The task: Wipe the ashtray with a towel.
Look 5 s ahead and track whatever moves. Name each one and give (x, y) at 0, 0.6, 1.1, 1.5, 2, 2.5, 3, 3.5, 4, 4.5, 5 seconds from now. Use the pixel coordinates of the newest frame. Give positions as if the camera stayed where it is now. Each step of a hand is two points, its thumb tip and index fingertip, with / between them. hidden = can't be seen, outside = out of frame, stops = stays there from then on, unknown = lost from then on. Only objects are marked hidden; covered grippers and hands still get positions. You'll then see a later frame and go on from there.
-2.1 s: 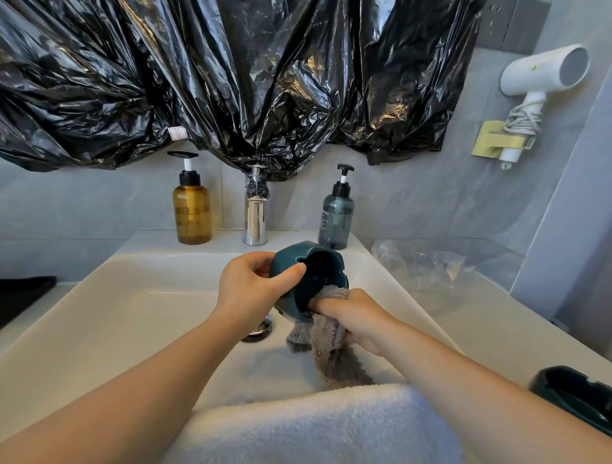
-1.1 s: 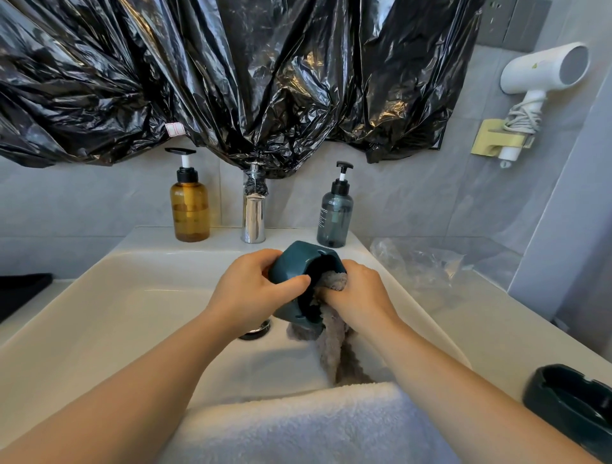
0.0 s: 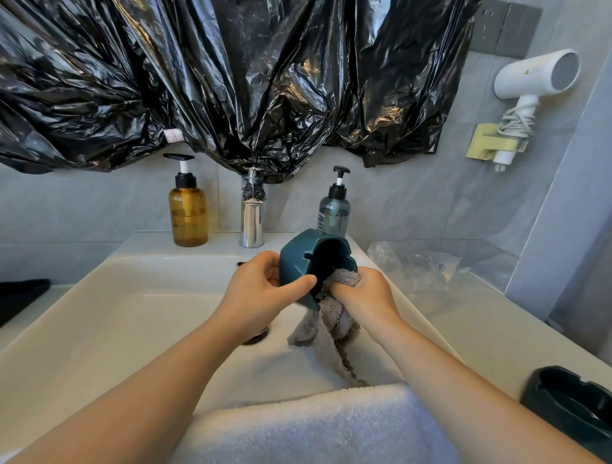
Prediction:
dark teal ashtray: (316, 265) (316, 265) (314, 275) (309, 274) (311, 268) (319, 265) (311, 274) (306, 284) (304, 290) (307, 286) (307, 278)
left hand: (314, 278)/(295, 261) (317, 282)/(294, 267) (321, 284)/(298, 272) (310, 278)/(295, 274) (313, 278)/(300, 259) (319, 284)/(297, 265) (317, 273)/(294, 261) (312, 268)/(298, 263) (308, 278)/(300, 277) (315, 279)/(308, 271) (309, 274)/(309, 253)
right hand: (330, 282)/(337, 288) (330, 279)/(336, 283) (335, 278)/(340, 281) (325, 277)/(332, 275) (324, 279)/(334, 283) (337, 273)/(345, 280) (333, 271)/(337, 265) (325, 276)/(329, 266) (325, 272)/(329, 251) (332, 268)/(334, 251) (331, 269)/(333, 256)

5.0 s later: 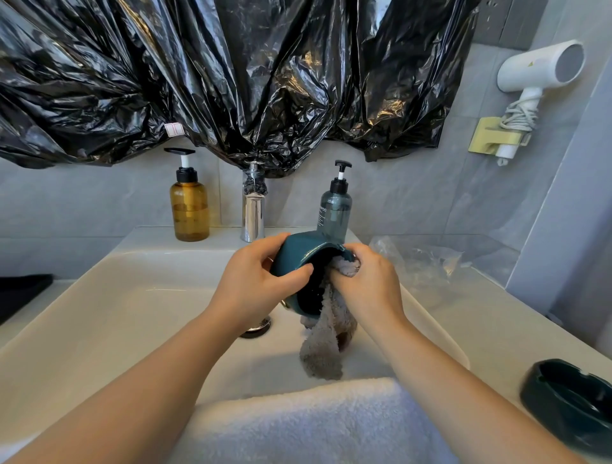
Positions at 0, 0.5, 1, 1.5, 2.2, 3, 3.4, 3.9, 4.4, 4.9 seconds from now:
dark teal ashtray: (310, 272) (315, 276) (308, 281) (297, 283) (290, 284) (287, 270) (289, 271) (289, 276) (295, 274) (287, 274)
gray-brown cleaning cloth: (331, 320) (332, 322) (336, 321) (337, 312) (324, 314) (319, 322) (327, 323) (329, 332) (324, 334) (317, 333)
left hand: (311, 267)/(312, 247) (315, 264)/(313, 253) (312, 261)/(296, 252) (295, 246)/(284, 261) (283, 243)/(275, 263) (276, 236)/(276, 256) (275, 238)/(279, 258) (280, 240)/(285, 262) (280, 242)/(285, 259) (275, 239)/(279, 258)
right hand: (333, 263)/(334, 250) (335, 262)/(341, 256) (332, 259)/(337, 250) (321, 261)/(343, 252) (313, 264)/(322, 259) (281, 304)/(284, 259) (286, 303)/(275, 265) (278, 307)/(281, 256) (285, 306)/(289, 299) (277, 305)/(279, 266)

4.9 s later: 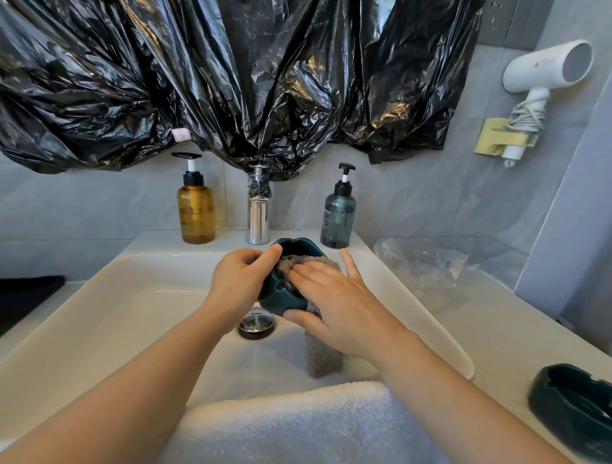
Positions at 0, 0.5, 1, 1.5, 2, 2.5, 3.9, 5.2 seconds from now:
dark teal ashtray: (291, 276) (291, 275) (293, 268) (283, 266) (300, 265) (321, 291) (287, 283) (293, 297)
gray-brown cleaning cloth: (320, 335) (320, 339) (318, 329) (325, 302) (350, 350) (350, 350) (347, 316) (344, 325)
left hand: (279, 241)/(283, 260) (280, 242)/(283, 257) (278, 240)/(277, 247) (258, 233)/(264, 252) (269, 238)/(278, 250) (320, 311)/(312, 303) (287, 281)/(296, 275) (298, 282)/(308, 280)
right hand: (281, 306)/(283, 268) (278, 306)/(292, 304) (282, 299)/(291, 280) (331, 248)/(337, 257) (330, 254)/(320, 256) (344, 265)/(327, 280) (359, 252)/(349, 262) (324, 262)/(317, 263)

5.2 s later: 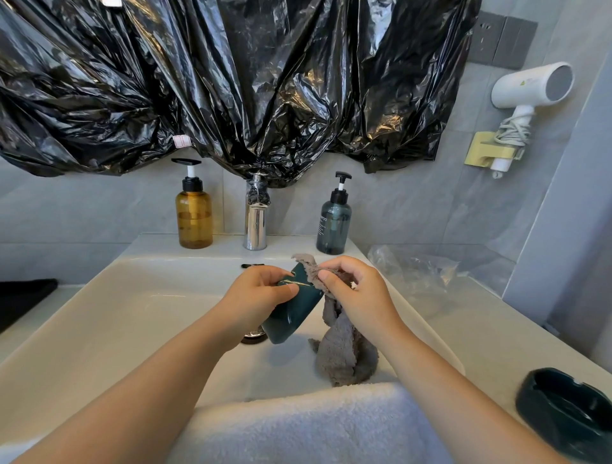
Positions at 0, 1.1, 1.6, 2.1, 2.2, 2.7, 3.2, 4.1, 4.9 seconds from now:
dark teal ashtray: (292, 302) (300, 302) (301, 295) (295, 300) (296, 299) (299, 289) (297, 289) (298, 313) (305, 299)
left hand: (296, 287)/(306, 285) (297, 292)/(308, 292) (296, 288)/(310, 285) (297, 285)/(307, 291) (295, 283)/(306, 290) (294, 275)/(309, 278) (298, 275)/(312, 276) (308, 274)/(314, 287) (303, 286)/(318, 289)
right hand: (322, 269)/(314, 269) (328, 266)/(318, 255) (335, 258)/(318, 253) (320, 266)/(308, 261) (327, 264)/(311, 267) (330, 255)/(310, 248) (322, 259)/(309, 246) (314, 268)/(295, 259) (328, 258)/(310, 255)

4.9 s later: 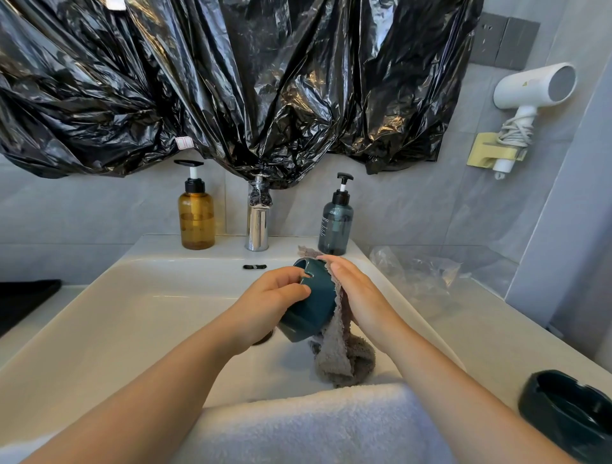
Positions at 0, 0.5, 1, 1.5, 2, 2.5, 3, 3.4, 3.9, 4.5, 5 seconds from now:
dark teal ashtray: (307, 300) (307, 302) (313, 311) (307, 315) (306, 313) (309, 306) (323, 312) (306, 304) (312, 300) (308, 301) (298, 293)
left hand: (305, 287)/(320, 290) (305, 293)/(315, 296) (310, 298)/(323, 307) (315, 288)/(324, 296) (316, 279)/(325, 295) (313, 291)/(326, 296) (321, 306)/(334, 305) (310, 292)/(321, 299) (310, 292)/(321, 296) (311, 288)/(321, 286) (297, 277)/(312, 272)
right hand: (330, 259)/(312, 256) (330, 264)/(315, 259) (330, 262)/(315, 270) (326, 264)/(304, 266) (326, 267)/(304, 269) (330, 263)/(310, 257) (336, 263)/(316, 273) (329, 262)/(307, 258) (329, 257)/(310, 252) (327, 262)/(312, 250) (326, 268)/(311, 245)

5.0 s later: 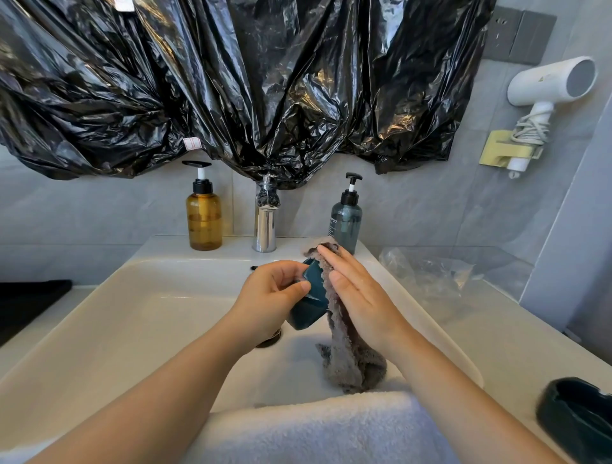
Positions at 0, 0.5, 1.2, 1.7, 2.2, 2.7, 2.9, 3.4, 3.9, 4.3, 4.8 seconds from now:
dark teal ashtray: (307, 296) (315, 300) (318, 280) (304, 301) (304, 305) (321, 316) (316, 323) (319, 309) (324, 303) (316, 302) (308, 305)
left hand: (306, 279)/(321, 274) (309, 282)/(327, 280) (301, 270)/(319, 270) (306, 272)/(319, 280) (312, 278)/(322, 291) (327, 292)/(335, 305) (335, 283)/(344, 299) (320, 285)/(339, 295) (321, 287)/(334, 295) (316, 283)/(331, 289) (311, 281)/(323, 293)
right hand: (336, 270)/(320, 246) (343, 257)/(321, 261) (352, 255)/(328, 252) (326, 269)/(310, 247) (327, 269)/(313, 251) (340, 261)/(326, 264) (338, 269)/(316, 271) (343, 259)/(325, 261) (351, 254)/(329, 257) (345, 256)/(319, 268) (335, 272)/(329, 265)

